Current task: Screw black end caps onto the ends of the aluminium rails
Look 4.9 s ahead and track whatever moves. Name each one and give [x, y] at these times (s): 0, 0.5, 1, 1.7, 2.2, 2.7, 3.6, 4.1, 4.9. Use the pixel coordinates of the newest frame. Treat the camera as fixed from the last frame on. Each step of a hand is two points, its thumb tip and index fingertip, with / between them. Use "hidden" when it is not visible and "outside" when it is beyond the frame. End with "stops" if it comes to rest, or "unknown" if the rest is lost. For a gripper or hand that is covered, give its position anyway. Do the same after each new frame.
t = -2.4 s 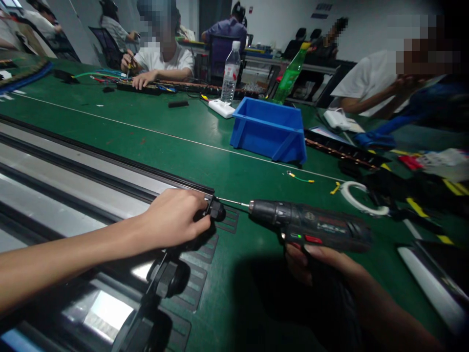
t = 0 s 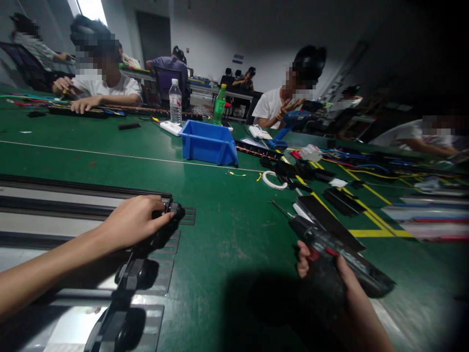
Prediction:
black and red cordless drill: [330, 259] [329, 263] [332, 262] [328, 260] [321, 258] [250, 221] [240, 216] stops
left hand: [174, 213]/[167, 219] [176, 211]/[163, 218] [175, 212]/[162, 219] [175, 212]/[163, 219] [174, 211]/[162, 219] [165, 197]/[163, 196] [169, 197]/[173, 187] [169, 196]/[170, 197] [165, 194]/[163, 195]
right hand: [326, 256]/[305, 244] [325, 262]/[304, 251] [330, 256]/[306, 242] [326, 257]/[306, 242] [316, 257]/[300, 248] [249, 215]/[234, 222] [241, 213]/[226, 229] stops

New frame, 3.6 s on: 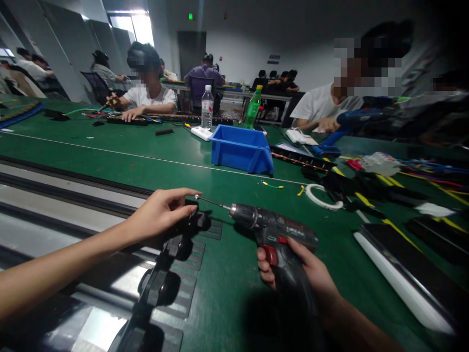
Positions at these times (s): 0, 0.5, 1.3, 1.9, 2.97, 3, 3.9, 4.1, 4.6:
left hand: [197, 207]/[201, 195] [197, 206]/[198, 206] [193, 203]/[190, 204] [192, 205]/[190, 207] [189, 208]/[189, 209] [189, 208]/[189, 209] [192, 207]/[197, 194] [191, 203]/[190, 195] [192, 195]/[187, 204]

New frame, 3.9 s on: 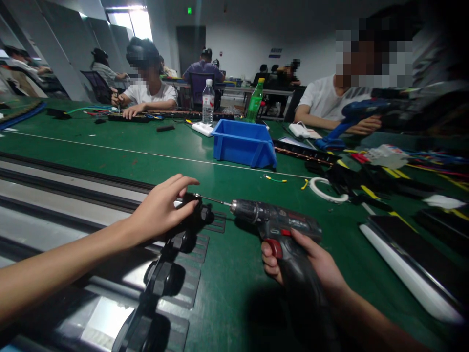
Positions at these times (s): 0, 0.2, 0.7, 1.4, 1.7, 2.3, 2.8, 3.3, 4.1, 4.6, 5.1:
black and red cordless drill: [284, 236] [286, 234] [286, 234] [286, 235] [286, 235] [286, 236] [286, 237] [286, 237] [299, 249] [316, 272] [309, 269]
left hand: [195, 200]/[200, 187] [194, 196]/[193, 188] [195, 188]/[190, 197] [195, 191]/[189, 201] [195, 191]/[189, 202] [195, 191]/[190, 202] [195, 191]/[189, 203] [196, 192]/[189, 204] [191, 188]/[191, 189] [191, 225]/[199, 209] [189, 224]/[200, 210]
right hand: [287, 228]/[268, 248] [289, 227]/[270, 247] [288, 227]/[271, 249] [287, 228]/[270, 249] [289, 228]/[271, 251] [290, 227]/[271, 251] [289, 228]/[273, 252] [290, 228]/[273, 253] [293, 236]/[277, 251] [310, 263]/[293, 277] unknown

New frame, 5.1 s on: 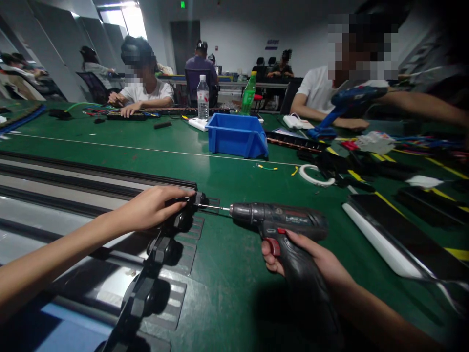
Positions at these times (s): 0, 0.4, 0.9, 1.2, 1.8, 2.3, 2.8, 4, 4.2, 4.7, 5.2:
black and red cordless drill: [287, 235] [282, 234] [281, 232] [281, 230] [280, 229] [277, 229] [276, 231] [295, 240] [298, 242] [294, 246] [291, 248]
left hand: [185, 206]/[195, 195] [185, 206]/[195, 195] [185, 205]/[195, 195] [185, 205]/[195, 196] [185, 206]/[196, 196] [184, 205]/[197, 194] [187, 205]/[196, 193] [227, 226]/[242, 203] [231, 215]/[237, 210] [225, 222]/[230, 219] [223, 225]/[228, 219]

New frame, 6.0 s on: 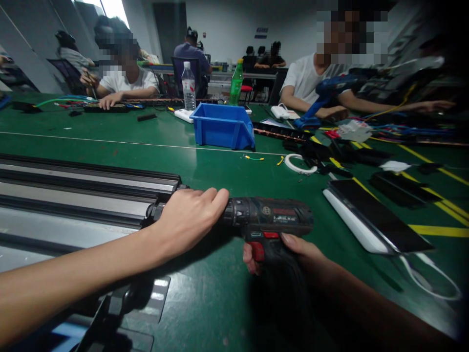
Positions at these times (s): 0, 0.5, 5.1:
black and red cordless drill: [273, 233] [274, 231] outside
right hand: [280, 232]/[251, 258] [287, 217]/[243, 226] outside/[367, 341]

